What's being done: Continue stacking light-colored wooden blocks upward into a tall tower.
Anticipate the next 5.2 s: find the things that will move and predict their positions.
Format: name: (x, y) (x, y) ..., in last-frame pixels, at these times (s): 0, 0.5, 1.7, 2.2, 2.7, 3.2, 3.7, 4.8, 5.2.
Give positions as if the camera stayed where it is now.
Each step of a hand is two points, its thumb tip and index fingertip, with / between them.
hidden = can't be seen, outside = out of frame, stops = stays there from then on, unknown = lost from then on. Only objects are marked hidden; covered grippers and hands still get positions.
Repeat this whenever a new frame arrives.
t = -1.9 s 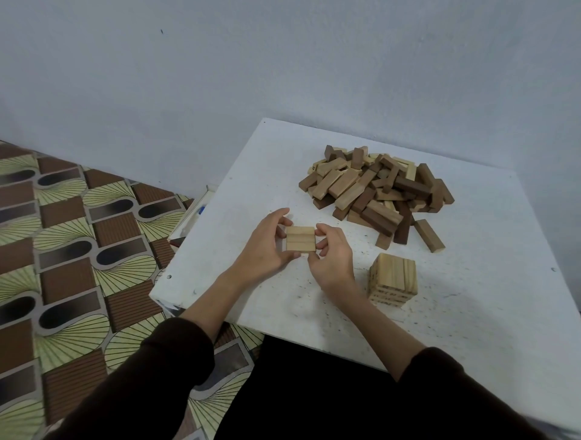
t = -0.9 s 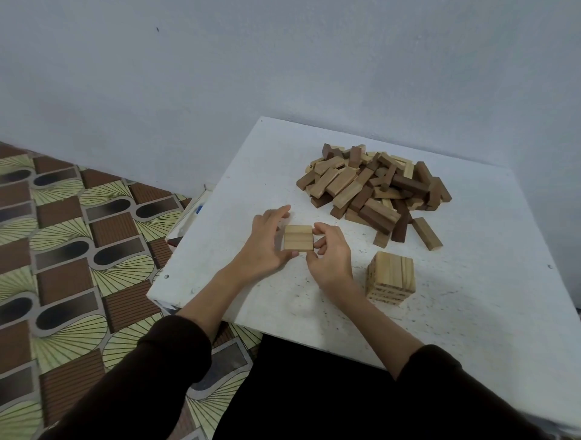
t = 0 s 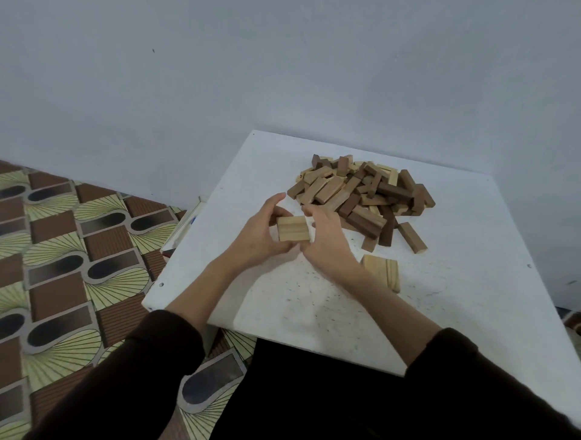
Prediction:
set of three light wooden blocks: (293, 229) (378, 248) (382, 269) stops
left hand: (296, 244)/(287, 196) (382, 267)/(383, 205) (382, 290)/(376, 225) (381, 288)/(374, 225) (383, 292)/(373, 228) (390, 311)/(363, 236) (395, 307)/(362, 237) stops
right hand: (299, 237)/(302, 205) (378, 269)/(382, 219) (386, 290)/(389, 240) (376, 289)/(381, 242) (375, 290)/(383, 241) (378, 289)/(402, 249) (385, 283)/(403, 247) (382, 286)/(398, 250) (384, 282)/(398, 249)

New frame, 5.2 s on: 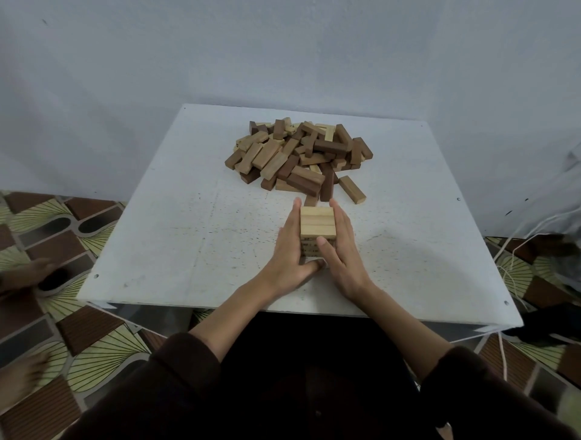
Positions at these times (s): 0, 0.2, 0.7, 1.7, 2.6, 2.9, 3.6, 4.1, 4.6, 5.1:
set of three light wooden blocks: hidden hidden hidden hidden (295, 115) (288, 123) (233, 223) (234, 223) (227, 225) (227, 228)
left hand: (330, 257)/(299, 195) (331, 259)/(300, 195) (263, 182)/(269, 157) (278, 136)/(280, 127) (293, 121)/(288, 124) (284, 125)/(282, 127) (228, 220)/(219, 227) (233, 223)/(219, 208) (228, 244)/(219, 195) (228, 244)/(222, 199)
right hand: (318, 233)/(333, 201) (319, 232)/(334, 200) (355, 160)/(344, 145) (326, 113)/(321, 112) (304, 117)/(317, 122) (287, 121)/(301, 131) (244, 216)/(248, 214) (251, 219)/(246, 207) (236, 240)/(232, 198) (232, 239)/(226, 201)

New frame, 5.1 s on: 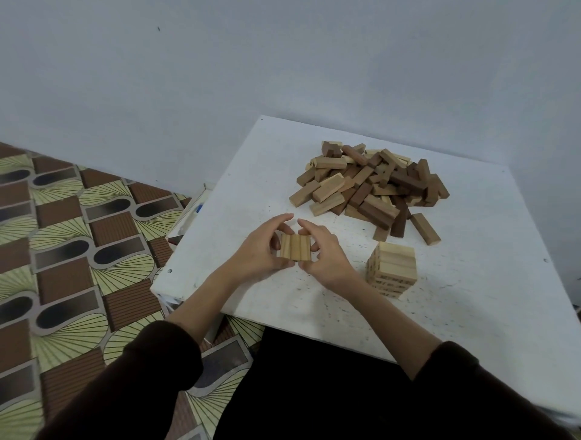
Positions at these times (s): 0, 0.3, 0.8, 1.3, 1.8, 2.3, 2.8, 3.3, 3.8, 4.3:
set of three light wooden blocks: (295, 247) (295, 247) (295, 246) (352, 220) (410, 254) (404, 257) stops
left hand: (294, 263)/(294, 217) (295, 263)/(294, 216) (296, 262)/(294, 216) (349, 239)/(349, 178) (408, 272)/(415, 209) (402, 279)/(401, 213) (397, 280)/(397, 214) (402, 280)/(401, 215) (406, 278)/(396, 215) (403, 298)/(382, 226)
right hand: (298, 258)/(298, 220) (297, 259)/(298, 221) (296, 256)/(294, 218) (351, 234)/(354, 179) (403, 271)/(419, 216) (400, 276)/(414, 221) (406, 279)/(415, 222) (399, 279)/(410, 221) (396, 280)/(411, 218) (384, 288)/(413, 234)

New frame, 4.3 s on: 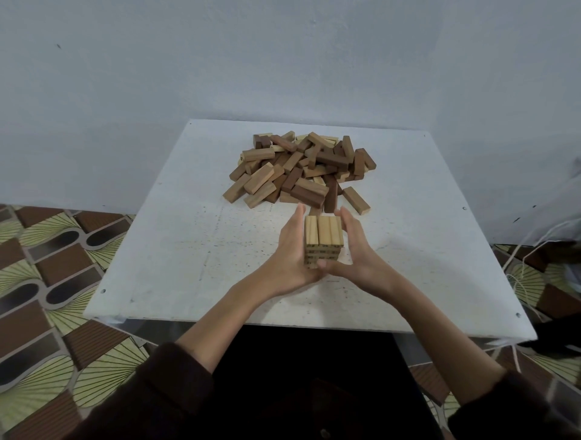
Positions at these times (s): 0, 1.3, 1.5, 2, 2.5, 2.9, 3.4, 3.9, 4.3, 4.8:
left hand: (334, 267)/(307, 204) (327, 277)/(300, 213) (329, 272)/(301, 208) (324, 252)/(307, 194) (326, 249)/(306, 192) (318, 234)/(302, 184) (274, 171)/(281, 173) (264, 159)/(266, 162) (268, 169)/(269, 172) (260, 166)/(268, 164)
right hand: (312, 262)/(333, 207) (304, 269)/(328, 208) (313, 264)/(336, 205) (324, 251)/(332, 196) (321, 250)/(326, 198) (331, 232)/(336, 182) (329, 174)/(322, 180) (331, 176)/(325, 177) (330, 169)/(333, 167) (325, 192)/(326, 188)

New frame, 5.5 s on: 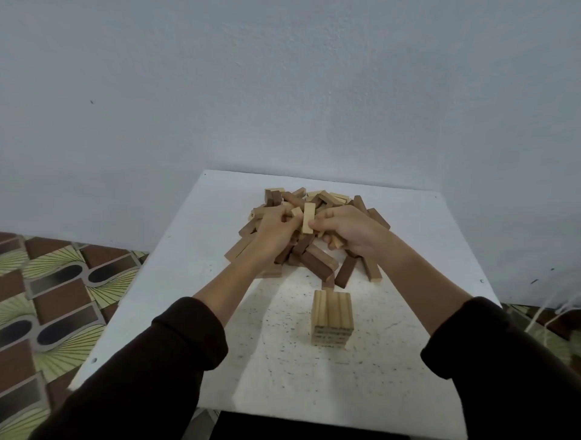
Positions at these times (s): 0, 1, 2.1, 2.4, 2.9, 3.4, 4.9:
set of three light wooden blocks: (308, 219) (232, 292) (238, 296) stops
left hand: (301, 214)/(304, 221) (235, 281)/(230, 289) (243, 307)/(235, 266) (245, 313)/(227, 264) (239, 313)/(225, 265) (239, 310)/(221, 263) (244, 312)/(229, 264)
right hand: (307, 226)/(312, 227) (241, 296)/(230, 299) (262, 300)/(252, 281) (254, 306)/(250, 280) (253, 308)/(248, 279) stops

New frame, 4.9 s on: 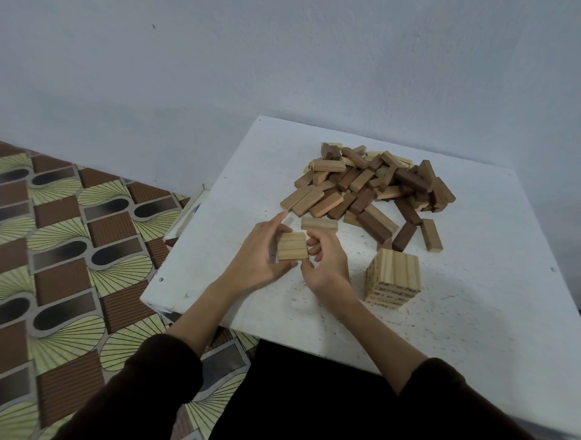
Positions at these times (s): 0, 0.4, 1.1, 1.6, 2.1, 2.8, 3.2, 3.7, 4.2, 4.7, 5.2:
set of three light wooden blocks: (292, 246) (292, 246) (348, 209) (402, 259) (402, 264) stops
left hand: (300, 259)/(287, 211) (300, 257)/(287, 212) (349, 227)/(346, 160) (411, 281)/(408, 212) (407, 290)/(402, 217) (396, 288)/(397, 215) (405, 298)/(388, 214) (406, 310)/(378, 227) (399, 307)/(383, 226) (402, 306)/(378, 228) (403, 308)/(372, 231)
right hand: (303, 258)/(302, 230) (304, 258)/(304, 230) (353, 226)/(353, 183) (408, 281)/(411, 232) (402, 285)/(410, 233) (397, 287)/(404, 232) (391, 294)/(416, 230) (386, 295)/(422, 240) (386, 294)/(420, 239) (404, 282)/(419, 242) (400, 287)/(418, 244)

